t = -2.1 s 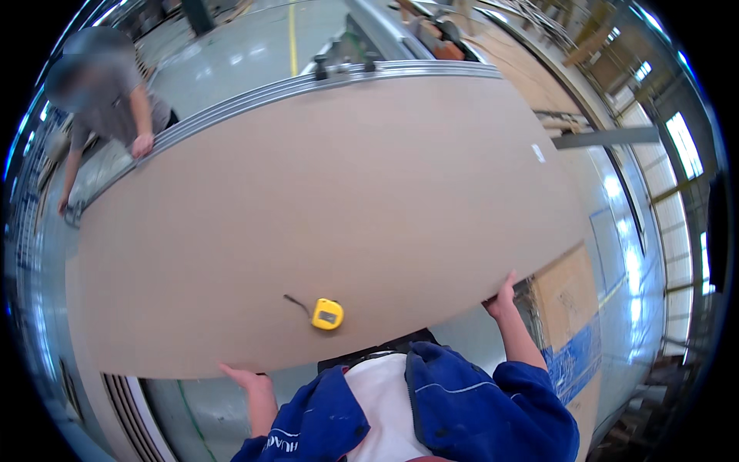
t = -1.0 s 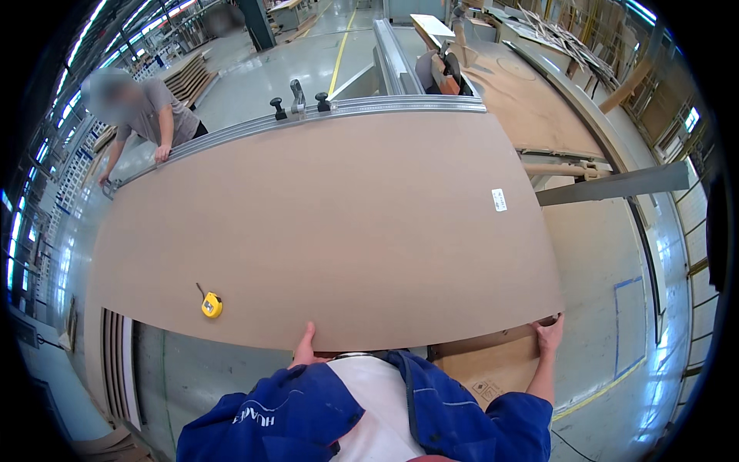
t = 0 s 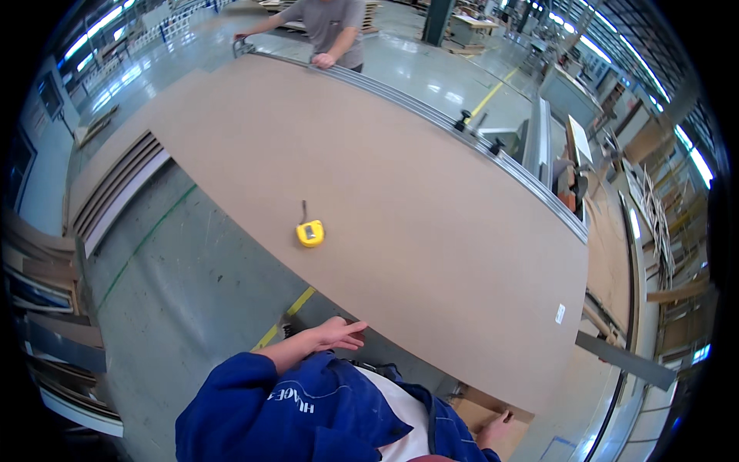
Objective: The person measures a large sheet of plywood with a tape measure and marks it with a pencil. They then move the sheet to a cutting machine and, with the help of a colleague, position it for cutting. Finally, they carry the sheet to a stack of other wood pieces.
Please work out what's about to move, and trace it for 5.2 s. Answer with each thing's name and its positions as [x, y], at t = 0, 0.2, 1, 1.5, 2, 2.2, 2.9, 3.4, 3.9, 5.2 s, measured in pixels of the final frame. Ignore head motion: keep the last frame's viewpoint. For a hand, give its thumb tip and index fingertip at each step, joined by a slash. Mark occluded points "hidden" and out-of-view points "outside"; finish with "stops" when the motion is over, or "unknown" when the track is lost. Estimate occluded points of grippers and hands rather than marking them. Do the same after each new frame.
large brown plywood sheet: [381, 202] [351, 187] [311, 162] [325, 169] [292, 154] [303, 159] [250, 118] [242, 110] [239, 110] [414, 228]
left hand: [361, 320]/[362, 330] [289, 292]/[299, 304] [244, 206]/[252, 215] [246, 211]/[254, 220] [213, 193]/[219, 202] [197, 182]/[201, 191] [194, 119]/[193, 108] [210, 90]/[213, 96] [211, 92]/[212, 102] [256, 264]/[266, 269]
right hand: [506, 410]/[513, 412] [486, 392]/[488, 395] [437, 346]/[425, 338] [439, 358]/[427, 347] [424, 352]/[426, 352] [379, 322]/[382, 321] [292, 258]/[300, 254] [226, 204]/[238, 208] [213, 189]/[224, 200] [234, 336]/[237, 337]

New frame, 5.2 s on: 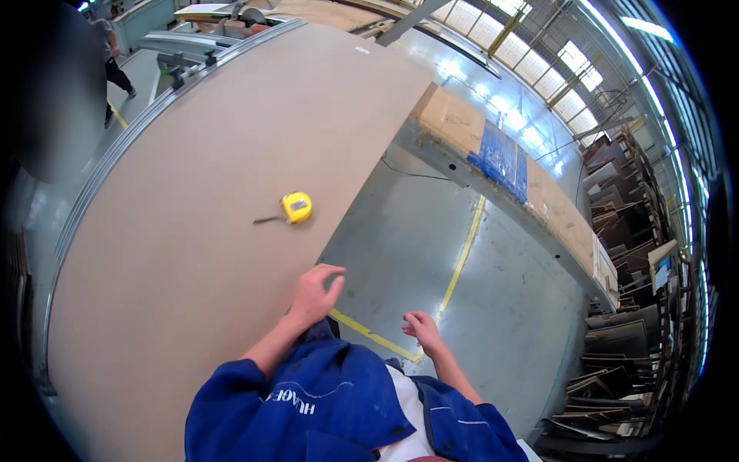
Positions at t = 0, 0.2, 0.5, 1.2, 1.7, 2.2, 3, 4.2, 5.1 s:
large brown plywood sheet: [231, 191] [231, 191] [231, 191] [290, 116] [292, 110] [294, 108] [284, 116] [317, 81] [272, 74]
sliding saw table with aluminium fence: [191, 81] [191, 81] [191, 81] [191, 81] [191, 81] [191, 81] [189, 77] [192, 69] [167, 61]
left hand: [341, 281]/[341, 270] [393, 253]/[393, 248] [402, 207]/[399, 214] [362, 160]/[362, 167] [353, 159]/[354, 165] [354, 156]/[354, 163] [358, 151]/[353, 168] [412, 125]/[404, 132] [388, 105]/[369, 116]
right hand: [406, 316]/[402, 318] [422, 281]/[418, 284] [432, 188]/[429, 189] [427, 96]/[429, 84] [425, 97]/[428, 87] [424, 97]/[425, 88] [407, 120]/[386, 96] [394, 115]/[374, 92] [362, 94]/[341, 73]

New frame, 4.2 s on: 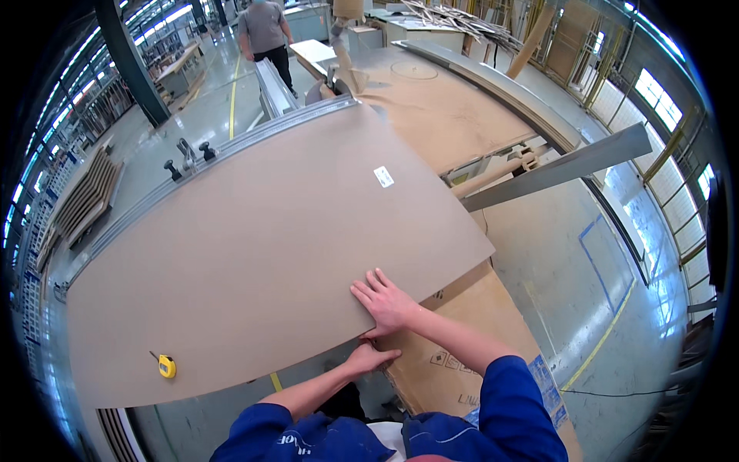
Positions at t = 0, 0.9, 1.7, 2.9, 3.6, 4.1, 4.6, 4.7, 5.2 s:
large brown plywood sheet: [271, 248] [250, 211] [237, 180] [219, 143] [225, 128] [215, 123] [183, 143] [180, 146] [180, 136]
yellow tape measure: [166, 366] [166, 366] [166, 366] [166, 366] [166, 366] [166, 366] [166, 366] [166, 366] [139, 194]
sliding saw table with aluminium fence: [194, 170] [188, 143] [187, 126] [187, 107] [193, 99] [189, 92] [185, 101] stops
left hand: [400, 352]/[388, 354] [368, 315]/[358, 306] [331, 264]/[325, 260] [285, 198]/[283, 200] [277, 175]/[274, 178] [276, 166]/[275, 174] [190, 154]/[191, 153] [165, 163]/[161, 161] [144, 191]/[138, 189]
right hand: [365, 336]/[356, 287] [330, 287]/[324, 238] [299, 237]/[295, 195] [263, 180]/[264, 149] [258, 160]/[259, 134] [257, 150]/[258, 126] [260, 152]/[260, 129] [259, 152]/[259, 130] [237, 151]/[244, 135]

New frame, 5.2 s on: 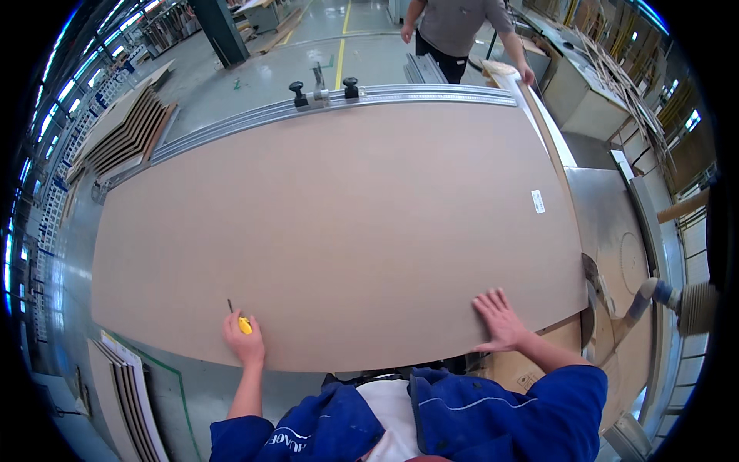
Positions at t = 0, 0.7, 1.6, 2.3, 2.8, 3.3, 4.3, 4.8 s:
large brown plywood sheet: [335, 231] [364, 214] [241, 201] stops
yellow tape measure: [245, 326] [241, 318] [282, 318] [290, 308] [415, 459] outside outside outside
sliding saw table with aluminium fence: [324, 102] [338, 97] [304, 73] stops
left hand: [252, 319]/[239, 311] [247, 311]/[234, 306] [292, 316]/[282, 301] [301, 304]/[287, 291] outside/[422, 448] outside outside outside
right hand: [471, 348]/[477, 299] [421, 322]/[425, 284] [405, 413]/[424, 399] outside outside/[430, 458] outside outside outside

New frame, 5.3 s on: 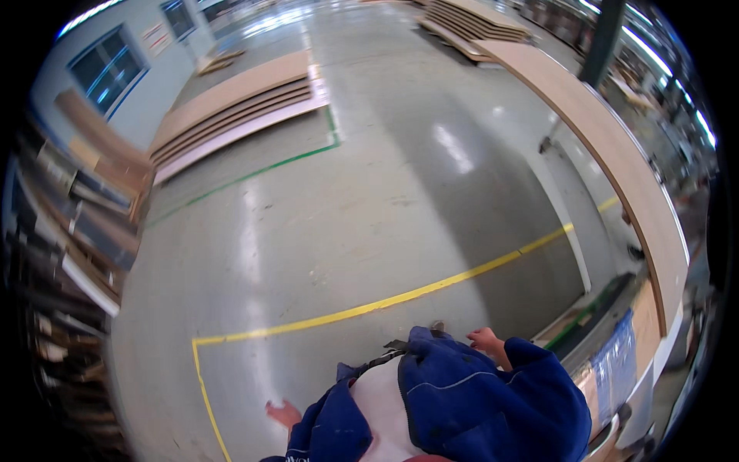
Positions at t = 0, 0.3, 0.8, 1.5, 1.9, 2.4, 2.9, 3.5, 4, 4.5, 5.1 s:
left hand: [284, 402]/[270, 404] [359, 304]/[355, 301] [400, 280]/[394, 282] [517, 184]/[515, 187] [510, 211]/[507, 215] [535, 203]/[535, 206] [544, 211]/[540, 215] [537, 272]/[531, 277] [539, 249]/[533, 252] [547, 238]/[540, 239] [538, 231]/[533, 232]
right hand: [467, 334]/[467, 337] [497, 336]/[493, 339] [521, 345]/[517, 346] [569, 302]/[568, 305] [626, 220]/[632, 212] [619, 204]/[621, 187] [618, 200]/[617, 185] [610, 184]/[608, 169] [612, 188]/[611, 174] [622, 206]/[627, 198] [638, 223]/[644, 222]

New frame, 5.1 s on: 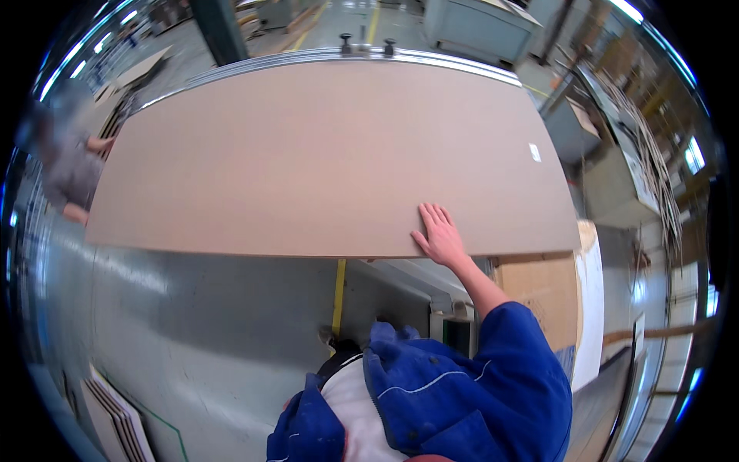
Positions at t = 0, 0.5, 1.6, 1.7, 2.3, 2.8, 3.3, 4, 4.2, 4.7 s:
large brown plywood sheet: [329, 156] [347, 155] [270, 181] [256, 183] [172, 199] [124, 206] [78, 244] [56, 247] [58, 227] [53, 197]
left hand: [318, 380]/[316, 382] [344, 256]/[353, 254] [292, 271]/[301, 272] [276, 272]/[288, 270] [257, 269]/[268, 265] [211, 279]/[221, 273] [129, 361]/[141, 358] [81, 345]/[93, 352] [71, 319]/[82, 325] [64, 261]/[73, 268]
right hand: [415, 232]/[425, 205] [490, 199]/[499, 186] [506, 195]/[519, 202] [494, 199]/[509, 203] [359, 220]/[384, 202] [239, 197]/[245, 209] [150, 218]/[157, 231] [105, 249]/[110, 264] [98, 231]/[102, 245] [89, 185]/[92, 197]

